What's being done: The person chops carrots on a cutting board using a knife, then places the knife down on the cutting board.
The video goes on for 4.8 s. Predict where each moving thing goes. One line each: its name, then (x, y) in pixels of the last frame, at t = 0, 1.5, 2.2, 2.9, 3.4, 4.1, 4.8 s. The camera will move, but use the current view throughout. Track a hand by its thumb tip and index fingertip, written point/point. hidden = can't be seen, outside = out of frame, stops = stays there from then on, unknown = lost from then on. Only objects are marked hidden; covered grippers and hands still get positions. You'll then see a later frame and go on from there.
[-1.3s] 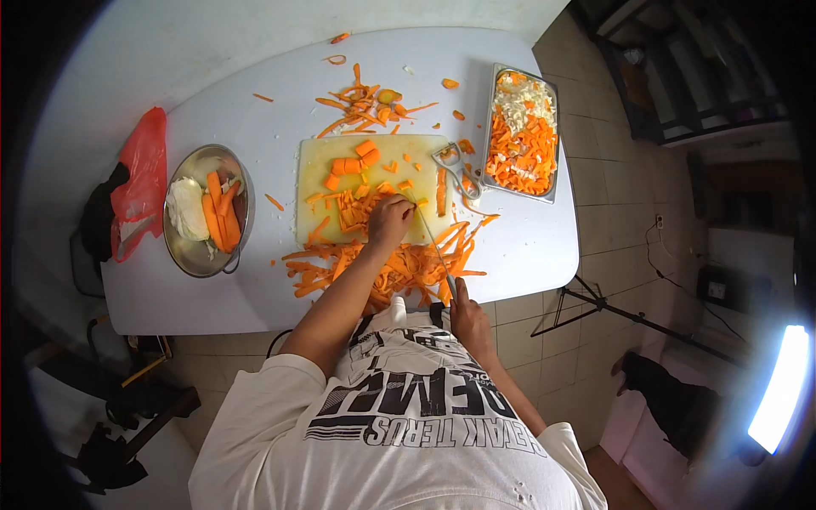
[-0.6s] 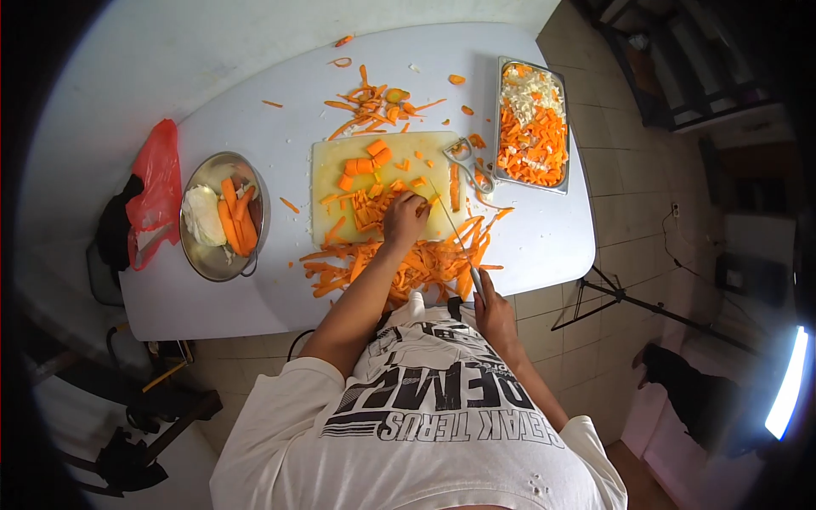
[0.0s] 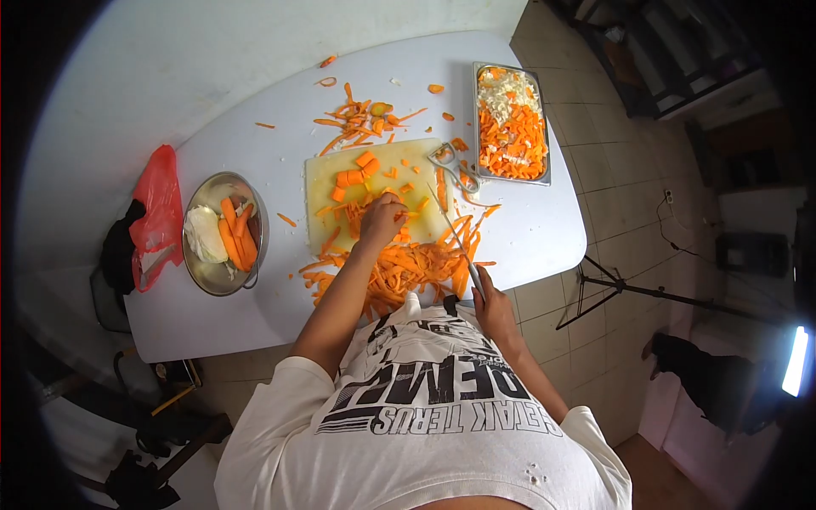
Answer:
kitchen knife: (458, 242) (451, 228) (440, 230) (443, 229) (449, 229) (446, 225) (440, 231)
small carrot slice: (408, 213) (415, 196) (413, 196) (415, 198) (422, 194) (418, 190) (414, 203)
left hand: (403, 216)/(403, 211) (407, 190)/(415, 187) (405, 187)/(412, 186) (403, 188)/(411, 191) (420, 195)/(422, 195) (416, 195)/(414, 189) (407, 203)/(410, 201)
right hand: (475, 293)/(481, 267) (468, 286)/(473, 258) (460, 288)/(465, 258) (461, 287)/(467, 259) (465, 285)/(468, 264) (463, 280)/(464, 256) (464, 285)/(459, 267)

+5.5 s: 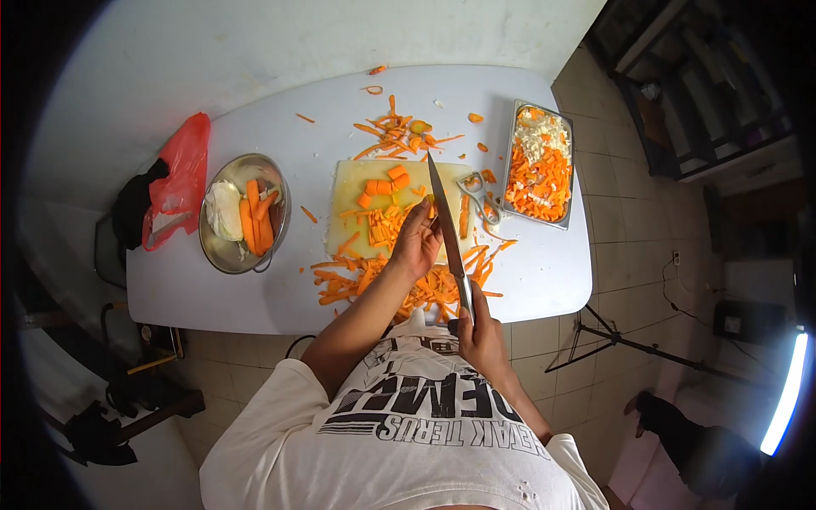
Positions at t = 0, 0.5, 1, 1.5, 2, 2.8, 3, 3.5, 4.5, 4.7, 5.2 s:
kitchen knife: (450, 240) (453, 261) (452, 266) (434, 254) (430, 254) (412, 235) (410, 232) (421, 244) (422, 255) (427, 255) (489, 268)
small carrot slice: (431, 204) (420, 204) (417, 213) (401, 210) (399, 219) (391, 202) (389, 199) (391, 194) (384, 202) (389, 202) (434, 220)
left hand: (419, 203)/(431, 202) (411, 203)/(421, 197) (407, 207)/(413, 206) (394, 206)/(401, 202) (389, 212)/(399, 212) (388, 205)/(388, 195) (385, 203)/(385, 192) (387, 202)/(387, 189) (385, 209)/(373, 204) (389, 208)/(378, 201) (439, 222)/(438, 216)
right hand: (462, 313)/(473, 281) (481, 330)/(484, 302) (482, 335)/(487, 309) (463, 322)/(467, 296) (459, 321)/(462, 297) (445, 309)/(451, 270) (440, 312)/(449, 272) (453, 323)/(460, 286) (459, 332)/(463, 297) (461, 330)/(465, 295) (501, 323)/(508, 307)

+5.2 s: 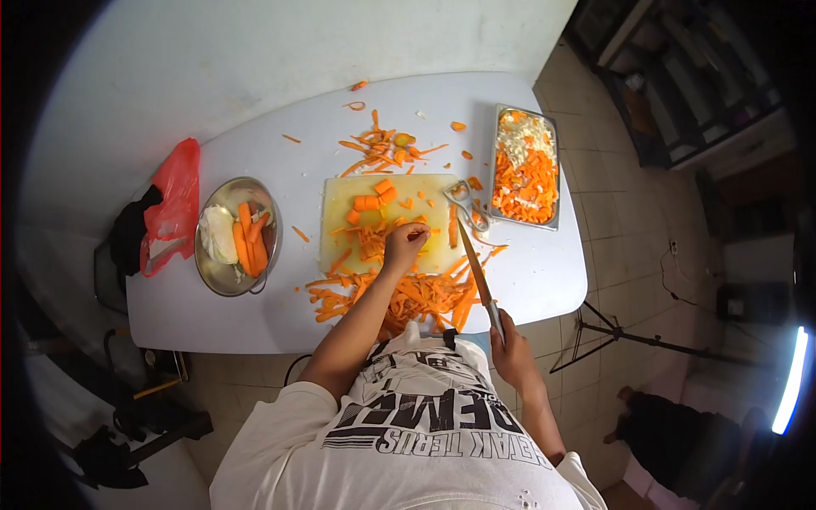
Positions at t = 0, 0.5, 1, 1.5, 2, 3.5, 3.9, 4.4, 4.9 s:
kitchen knife: (478, 275) (465, 277) (454, 269) (455, 267) (447, 265) (452, 263) (456, 260) (449, 264) (476, 251)
left hand: (427, 233)/(426, 228) (429, 238)/(422, 247) (426, 235)/(419, 228) (429, 235)/(426, 237) (430, 238)/(428, 242) (444, 208)/(443, 190) (442, 206)/(441, 188) (404, 200)/(399, 188) (432, 247)/(428, 243)
right hand: (494, 330)/(500, 313) (478, 320)/(484, 304) (466, 310)/(471, 294) (465, 309)/(468, 295) (458, 309)/(465, 291) (477, 308)/(479, 284) (481, 302)/(482, 276) (465, 306)/(463, 291) (486, 302)/(489, 288)

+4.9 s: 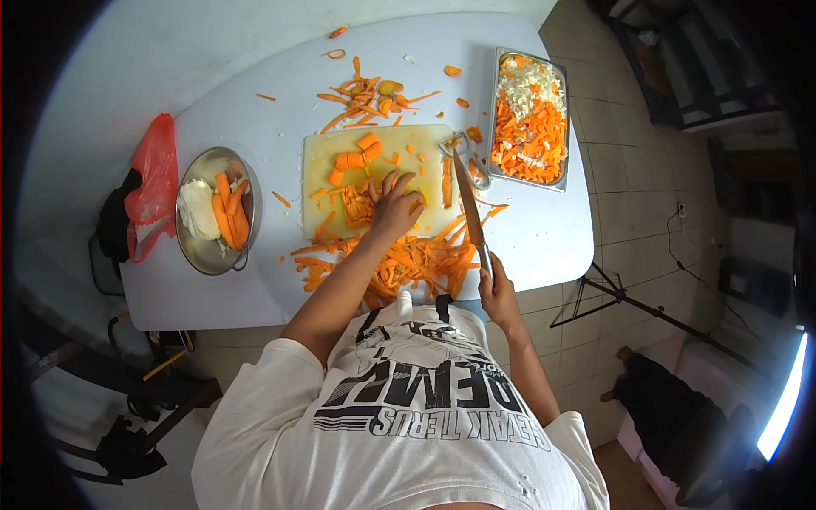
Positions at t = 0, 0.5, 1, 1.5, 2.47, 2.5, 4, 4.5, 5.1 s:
kitchen knife: (472, 214) (460, 226) (459, 226) (458, 228) (465, 218) (466, 221) (457, 231) stops
left hand: (423, 208)/(419, 203) (416, 196)/(418, 191) (388, 176)/(394, 174) (327, 166)/(324, 172) (402, 180)/(396, 180) (413, 184)/(406, 184) (425, 198)/(419, 194) (361, 192)/(356, 189) (420, 202)/(414, 201)
right hand: (483, 272)/(486, 255) (472, 281)/(476, 261) (468, 280)/(472, 261) (468, 282)/(473, 263) (469, 275)/(470, 258) (470, 277)/(471, 260) (467, 281)/(472, 263) (465, 283)/(470, 265) (464, 286)/(469, 272)

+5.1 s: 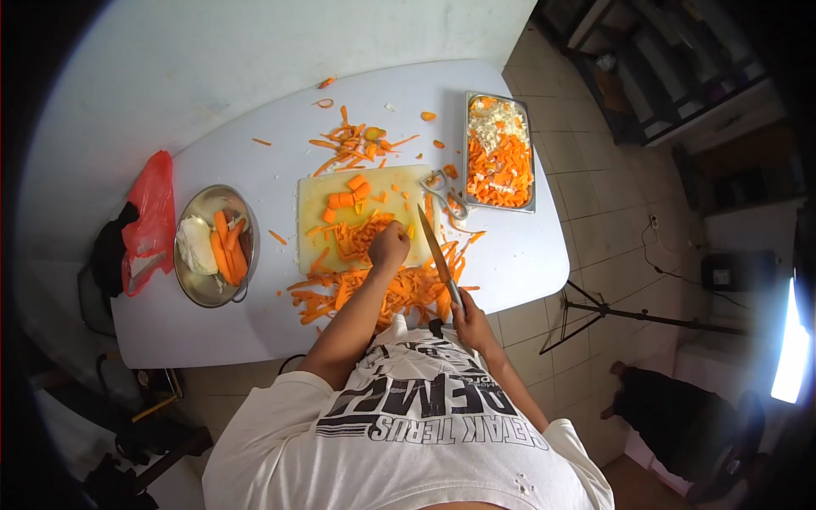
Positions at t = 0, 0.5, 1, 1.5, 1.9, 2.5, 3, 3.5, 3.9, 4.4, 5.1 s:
left hand: (406, 233)/(401, 233) (413, 237)/(407, 236) (410, 238)/(405, 236) (411, 237)/(409, 237) (409, 235)/(406, 230) (411, 241)/(402, 224) (413, 239)/(402, 221) (409, 237)/(403, 223) (418, 230)/(418, 242) (422, 232)/(418, 247) (446, 229)/(442, 224)
right hand: (453, 305)/(456, 292) (452, 307)/(456, 289) (455, 310)/(460, 289) (456, 312)/(460, 290) (455, 304)/(460, 283) (451, 306)/(457, 283) (452, 303)/(456, 281) (447, 298)/(453, 278) stops

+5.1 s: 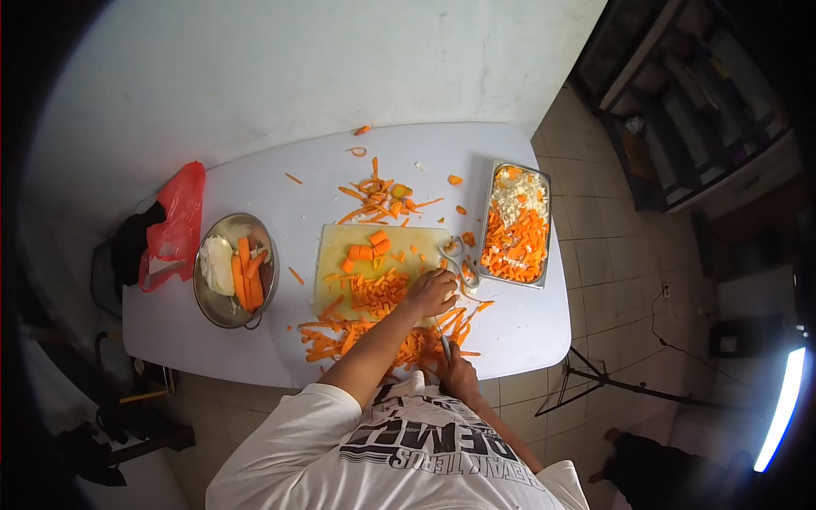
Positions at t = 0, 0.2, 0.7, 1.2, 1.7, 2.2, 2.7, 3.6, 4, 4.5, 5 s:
kitchen knife: (437, 326) (434, 332) (435, 332) (434, 321) (437, 317) (418, 329) (414, 319) (422, 306) (421, 304) (412, 310) (407, 315)
left hand: (456, 297)/(453, 291) (451, 301)/(448, 291) (448, 296)/(452, 282) (426, 265)/(430, 253) (346, 320)/(332, 306) (336, 341)/(321, 320) stops
right hand: (439, 361)/(452, 343) (438, 366)/(449, 350) (440, 364)/(452, 347) (447, 358)/(450, 342) (452, 363)/(458, 343) (435, 371)/(441, 354) (431, 362)/(437, 343) (431, 346)/(438, 329) (429, 339)/(435, 323) (422, 349)/(430, 332) (419, 353)/(426, 335)

